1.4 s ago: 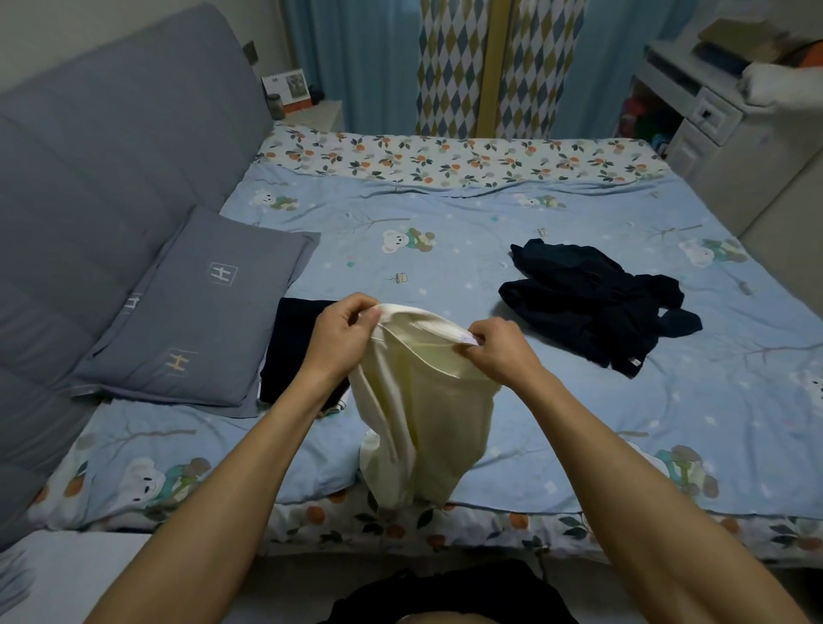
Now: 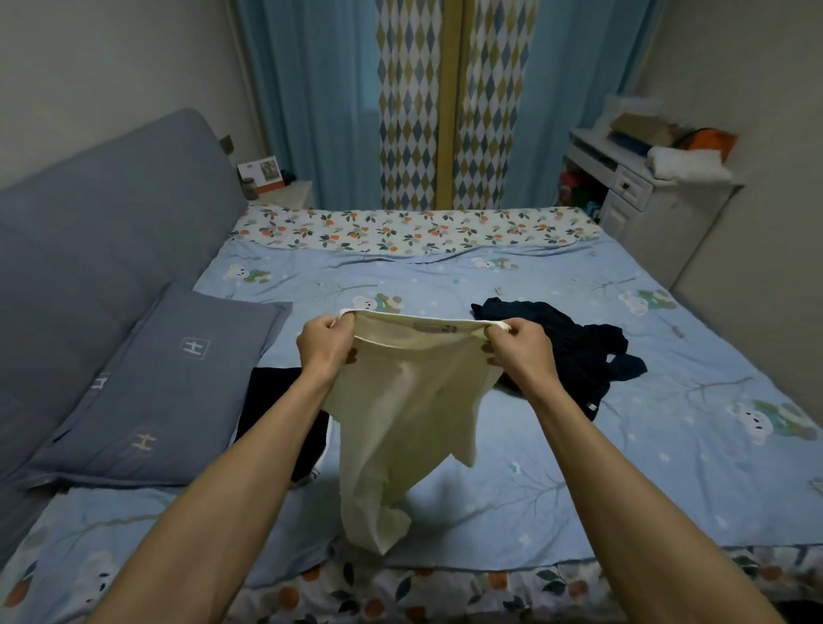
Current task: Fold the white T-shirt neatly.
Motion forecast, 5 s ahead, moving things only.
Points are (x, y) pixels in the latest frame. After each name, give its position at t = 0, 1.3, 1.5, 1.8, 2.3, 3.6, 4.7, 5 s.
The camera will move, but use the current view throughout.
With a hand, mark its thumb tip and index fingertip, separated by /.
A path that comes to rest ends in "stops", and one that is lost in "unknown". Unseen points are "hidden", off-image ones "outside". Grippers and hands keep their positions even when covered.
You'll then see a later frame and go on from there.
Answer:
white T-shirt: (405, 412) outside outside outside (473, 488) (458, 427) (495, 429) (500, 435)
left hand: (342, 316)/(344, 337) (443, 568)/(453, 597) (410, 616)/outside (406, 579)/(412, 587) (375, 375)/(376, 384) (455, 393)/(460, 394) (511, 388)/(507, 394) (521, 403)/(507, 385)
right hand: (494, 336)/(484, 337) (760, 543)/(741, 574) (743, 584)/(732, 614) (687, 556)/(673, 571) (539, 372)/(537, 386) (488, 403)/(496, 401) (558, 423)/(559, 417) (562, 419)/(565, 419)

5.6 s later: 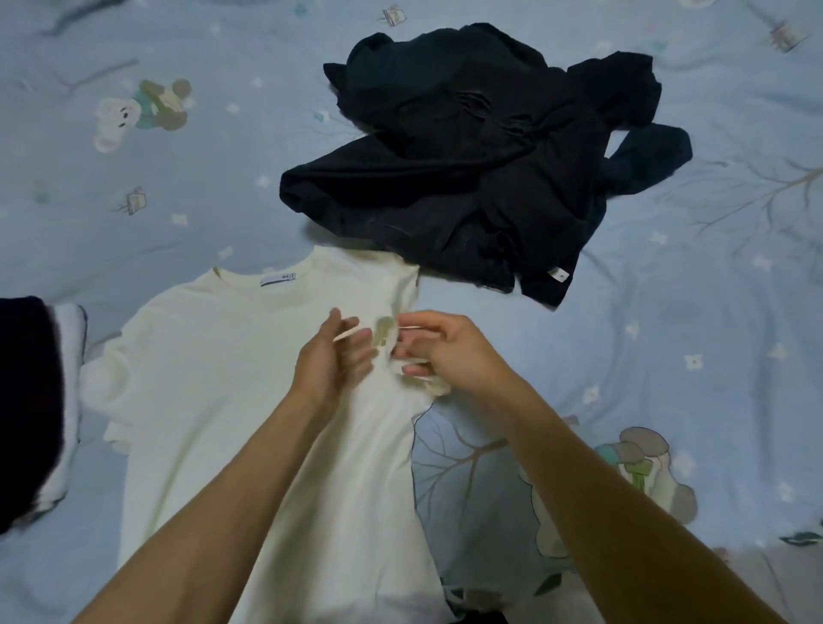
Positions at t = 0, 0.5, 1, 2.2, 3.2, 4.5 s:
white T-shirt: (302, 444) (255, 461) (247, 474) (243, 572) (214, 509) (259, 430)
left hand: (355, 313)/(370, 324) (367, 360)/(358, 374) (332, 404)/(337, 424) outside outside (58, 399)/(58, 410)
right hand: (420, 340)/(410, 326) (405, 418)/(414, 396) (401, 456)/(415, 460) outside outside (184, 428)/(193, 428)

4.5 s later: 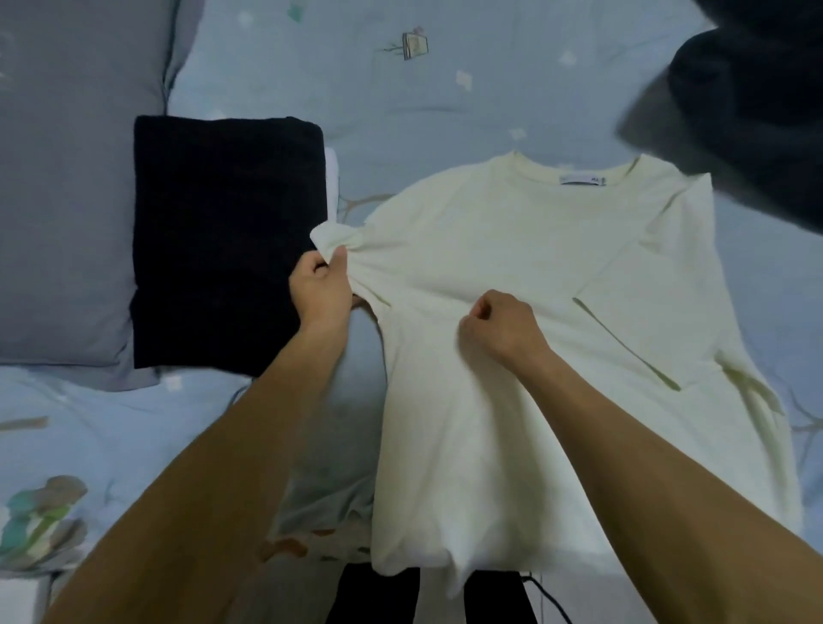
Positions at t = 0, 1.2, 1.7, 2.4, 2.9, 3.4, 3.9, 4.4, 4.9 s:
white T-shirt: (559, 341) (577, 361) (578, 363) (581, 360) (560, 347) (563, 338) (577, 343) (579, 354) (572, 367)
left hand: (339, 252)/(342, 264) (423, 332)/(429, 325) (465, 328)/(442, 330) (417, 336)/(412, 309) (397, 330)/(400, 316) (403, 335)/(414, 321) (403, 343)/(405, 328) (402, 349)/(406, 344) (405, 345)/(404, 333)
right hand: (473, 319)/(476, 322) (521, 271)/(517, 273) (535, 280)/(532, 278) (536, 304)/(542, 293) (436, 190)/(465, 192) (433, 205)/(448, 207) (479, 289)/(491, 298) (458, 337)/(480, 330) (462, 338)/(470, 369)

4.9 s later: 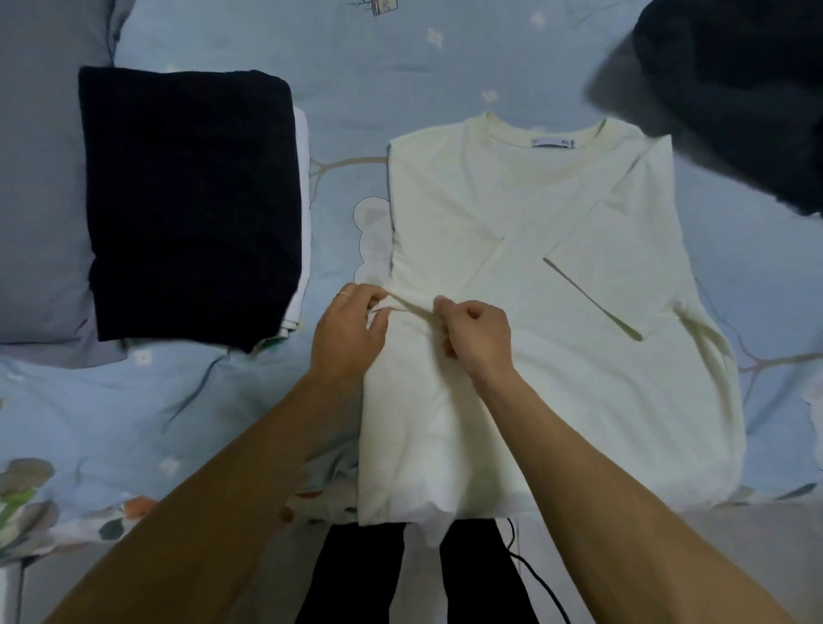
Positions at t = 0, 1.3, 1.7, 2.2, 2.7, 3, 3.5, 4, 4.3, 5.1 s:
white T-shirt: (547, 322) (548, 320) (540, 334) (576, 325) (580, 330) (597, 323) (617, 339) (614, 355) (604, 372) (558, 376)
left hand: (385, 309)/(383, 297) (381, 321)/(395, 312) (551, 271)/(557, 268) (678, 168)/(667, 172) (701, 208)/(677, 162) (723, 305)/(719, 254) (719, 445)/(725, 388) (678, 498)/(694, 432) (610, 524)/(604, 491) (399, 520)/(388, 509)
right hand: (442, 299)/(450, 329) (482, 318)/(475, 322) (675, 313)/(664, 304) (710, 313)/(720, 328) (736, 315)/(733, 341) (720, 359)/(745, 382) (734, 478)/(746, 486) (758, 525)/(769, 530) (691, 557)/(687, 557) (508, 565)/(513, 566)

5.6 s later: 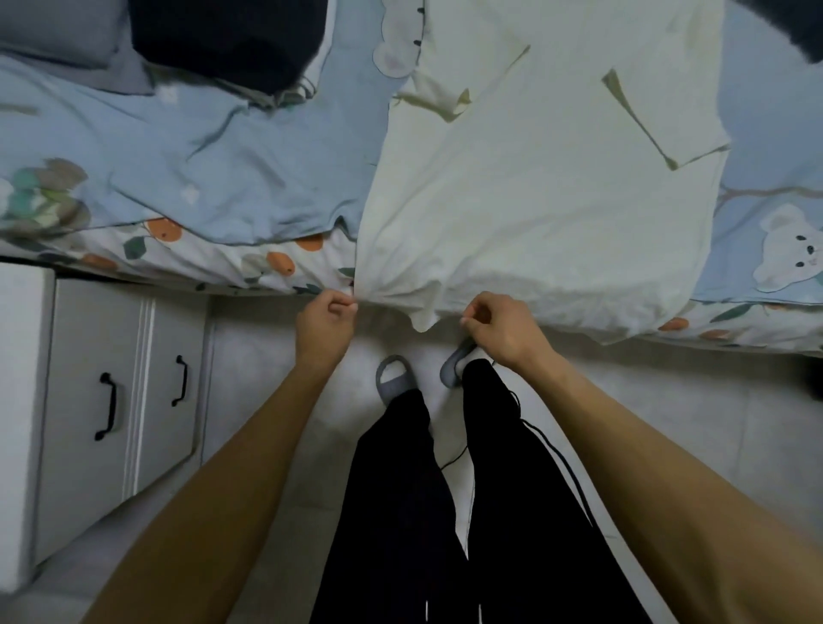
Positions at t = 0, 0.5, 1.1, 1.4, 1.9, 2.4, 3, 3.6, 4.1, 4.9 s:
white T-shirt: (547, 142) (612, 106) (574, 113) (555, 126) (567, 131) (626, 116) (633, 106) outside (608, 4) (544, 88)
left hand: (351, 310)/(351, 309) (399, 251)/(403, 249) (387, 244)/(371, 244) (381, 284)/(378, 283) (358, 258)/(370, 272) (430, 228)/(434, 225) (408, 182)/(422, 174) (521, 32)/(548, 5) outside outside
right hand: (465, 321)/(467, 324) (578, 270)/(574, 274) (558, 262)/(554, 262) (499, 312)/(497, 314) (481, 343)/(476, 344) (447, 324)/(494, 280) (585, 258)/(567, 253) (717, 62)/(715, 84) outside outside

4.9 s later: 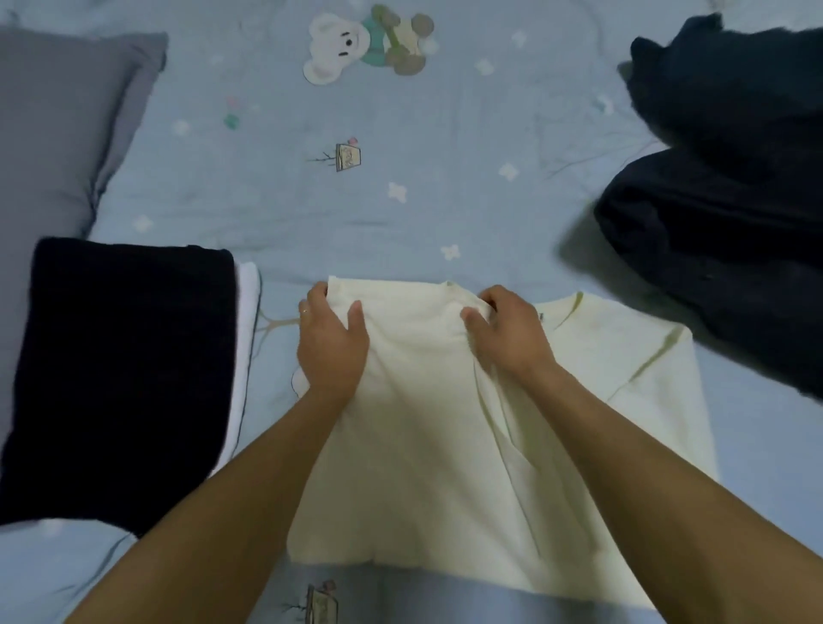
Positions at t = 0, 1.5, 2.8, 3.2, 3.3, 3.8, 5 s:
white T-shirt: (495, 437) (484, 421) (503, 428) (513, 433) (519, 430) stops
left hand: (351, 301)/(324, 291) (504, 398)/(511, 378) (586, 322)/(596, 278) (631, 387)/(630, 360) (623, 413)/(622, 389) (402, 586)/(419, 509) (327, 580)/(324, 514)
right hand: (468, 306)/(477, 307) (554, 524)/(567, 495) (714, 317)/(720, 278) (749, 353)/(745, 311) (736, 386)/(720, 353) (603, 623)/(591, 543) (461, 606)/(446, 529)

